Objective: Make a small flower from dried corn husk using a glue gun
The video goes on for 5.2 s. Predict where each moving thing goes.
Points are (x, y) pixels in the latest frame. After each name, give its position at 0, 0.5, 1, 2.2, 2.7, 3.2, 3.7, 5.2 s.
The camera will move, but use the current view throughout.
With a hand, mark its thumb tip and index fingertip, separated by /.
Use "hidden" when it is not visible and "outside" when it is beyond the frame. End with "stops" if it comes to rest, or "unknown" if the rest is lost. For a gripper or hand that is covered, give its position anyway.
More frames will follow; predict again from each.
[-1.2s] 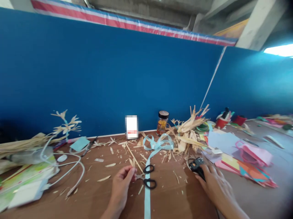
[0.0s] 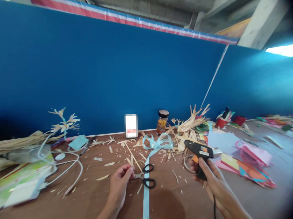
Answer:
black hot glue gun: (200, 152) (154, 158) (146, 168) (146, 170) (146, 170) (145, 170) (146, 170) (191, 166)
right hand: (198, 160)/(196, 160) (151, 165)/(149, 168) (150, 173)/(148, 184) (149, 175)/(148, 184) (149, 175)/(146, 180) (149, 174)/(146, 181) (149, 174)/(146, 182) (189, 170)/(192, 161)

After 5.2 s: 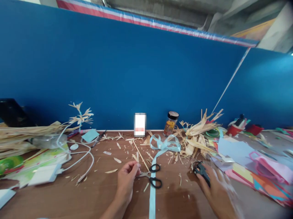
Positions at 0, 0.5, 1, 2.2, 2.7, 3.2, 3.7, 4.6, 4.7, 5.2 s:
small corn husk flower: (136, 158) (137, 157) (138, 158) (144, 163) stops
left hand: (139, 163)/(139, 164) (139, 164)/(139, 164) (140, 165)/(140, 165) (146, 167)/(147, 167) (146, 168)/(147, 166) (144, 167)/(146, 170) (145, 167)/(146, 171) (142, 166)/(145, 167) stops
right hand: (199, 175)/(201, 166) (150, 156)/(147, 158) (150, 160)/(147, 159) (150, 163)/(146, 165) (150, 162)/(146, 165) (148, 163)/(146, 164) (148, 163)/(146, 165) (145, 164)/(145, 166) stops

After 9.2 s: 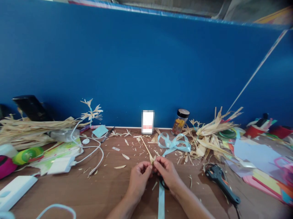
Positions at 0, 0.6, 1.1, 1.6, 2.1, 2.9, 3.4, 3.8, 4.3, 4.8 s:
small corn husk flower: (152, 160) (152, 159) (151, 159) (152, 159) (150, 158) (150, 159) (142, 152) (126, 149) (108, 147) (113, 149)
left hand: (153, 165)/(153, 168) (152, 164)/(154, 165) (152, 165)/(153, 167) (153, 166)/(153, 164) (151, 164)/(150, 162) (151, 164)/(150, 163) (145, 157)/(143, 156) (127, 153)/(126, 152) (110, 151)/(110, 150) (115, 154)/(115, 152)
right hand: (155, 161)/(154, 165) (154, 163)/(154, 164) (155, 163)/(155, 165) (155, 163)/(155, 166) (159, 161)/(159, 161) (160, 158)/(160, 160) (162, 160)/(159, 160) (161, 162)/(158, 162) (151, 163)/(147, 162) (127, 157)/(126, 156)

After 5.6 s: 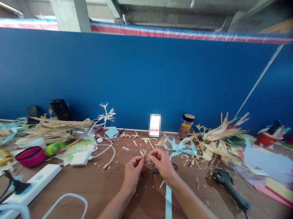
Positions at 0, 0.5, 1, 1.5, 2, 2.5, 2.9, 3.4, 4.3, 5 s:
left hand: (145, 159)/(145, 158) (148, 162)/(149, 161) stops

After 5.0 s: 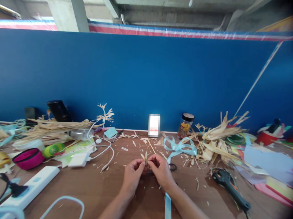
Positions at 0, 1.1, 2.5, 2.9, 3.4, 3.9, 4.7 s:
black hot glue gun: (228, 184) (228, 184) (228, 184) (228, 182) (240, 187) (212, 178) (210, 187)
pointed corn husk petal: (147, 157) hidden (149, 165) stops
right hand: (150, 161)/(149, 163) (153, 166)/(152, 167) (184, 186)/(179, 184) (231, 192)/(233, 185) (245, 200)/(246, 192) (222, 188)/(218, 179) (226, 203)/(218, 188)

